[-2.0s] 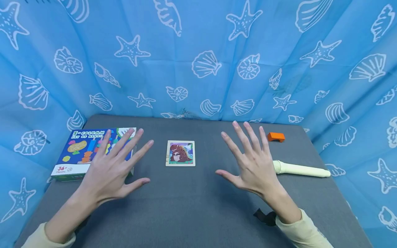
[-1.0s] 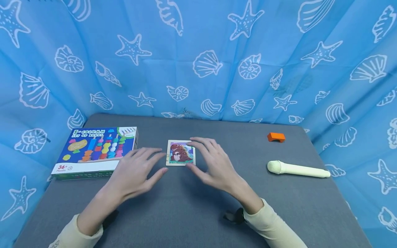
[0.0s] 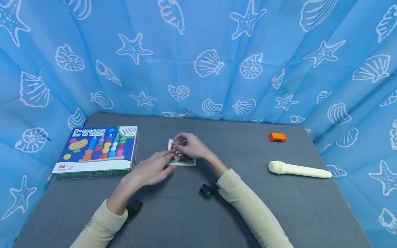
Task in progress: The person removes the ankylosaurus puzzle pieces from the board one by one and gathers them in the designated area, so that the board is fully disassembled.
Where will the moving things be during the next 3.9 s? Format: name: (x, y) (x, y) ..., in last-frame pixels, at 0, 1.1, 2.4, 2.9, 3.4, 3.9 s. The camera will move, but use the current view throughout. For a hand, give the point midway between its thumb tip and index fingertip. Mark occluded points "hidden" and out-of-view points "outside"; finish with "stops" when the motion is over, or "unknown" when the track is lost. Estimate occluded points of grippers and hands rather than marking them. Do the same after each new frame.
pink and red corner puzzle piece: (175, 145) (176, 145) (184, 145) (202, 142) stops
right hand: (177, 144) (178, 146) (189, 143) (207, 140) stops

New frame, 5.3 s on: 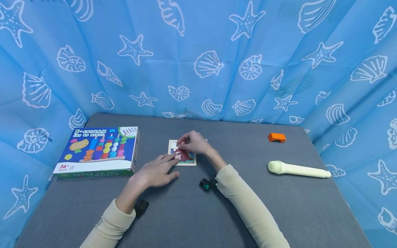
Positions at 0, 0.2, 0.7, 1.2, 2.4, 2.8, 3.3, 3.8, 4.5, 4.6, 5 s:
pink and red edge puzzle piece: (182, 145) (182, 145) (182, 144) (185, 144) (192, 142) (204, 140) (217, 140) (215, 141) (214, 142) (214, 142) hidden
right hand: (182, 146) (182, 146) (182, 146) (183, 145) (193, 141) (207, 139) (220, 139) (218, 140) (218, 140) (218, 140) (210, 141)

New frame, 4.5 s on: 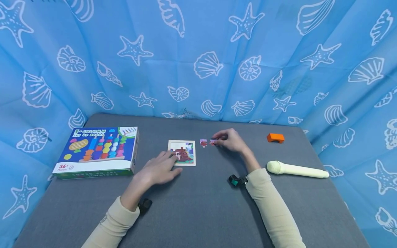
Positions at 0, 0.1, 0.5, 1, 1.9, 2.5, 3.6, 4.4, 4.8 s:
purple and white corner puzzle piece: (189, 146) (189, 146) (189, 146) (189, 146) (189, 146) (190, 145) (213, 143) (226, 143) (226, 142)
right hand: (218, 141) (218, 141) (210, 142) (195, 146) (190, 148) (193, 145) (219, 141) (232, 140) (232, 138)

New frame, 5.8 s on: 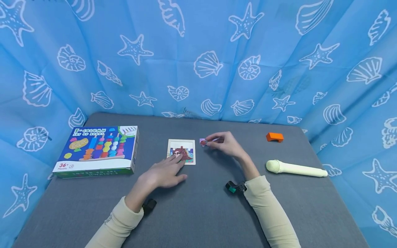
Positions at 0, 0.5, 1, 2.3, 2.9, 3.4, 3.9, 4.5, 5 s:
blue and red edge puzzle piece: (174, 151) (174, 151) (174, 151) (174, 150) (188, 148) (203, 151) stops
right hand: (211, 142) (190, 146) (177, 148) (178, 148) (193, 147) (208, 149) (208, 150) (206, 149) (195, 150)

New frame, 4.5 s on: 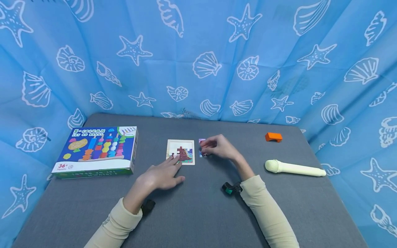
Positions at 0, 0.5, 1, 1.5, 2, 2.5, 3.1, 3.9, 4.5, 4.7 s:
dark red center puzzle piece: (181, 152) (181, 152) (181, 151) (181, 151) (181, 151) (188, 151) (209, 152) (216, 152) hidden hidden
right hand: (205, 149) (194, 150) (186, 148) (184, 150) (184, 148) (193, 148) (214, 149) (220, 149) (210, 150) (205, 150)

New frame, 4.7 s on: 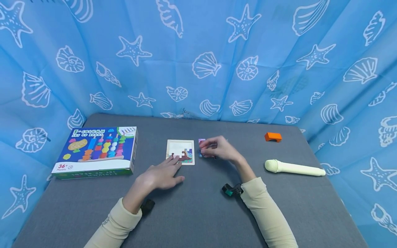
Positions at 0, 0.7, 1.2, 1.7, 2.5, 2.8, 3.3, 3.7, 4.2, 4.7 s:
teal and red edge puzzle piece: (188, 153) (188, 153) (188, 151) (188, 151) (193, 150) (205, 151) (221, 151) (226, 153) (226, 154) hidden
right hand: (205, 150) (191, 151) (190, 152) (189, 152) (197, 151) (208, 150) (225, 151) (230, 152) (228, 151) (223, 153)

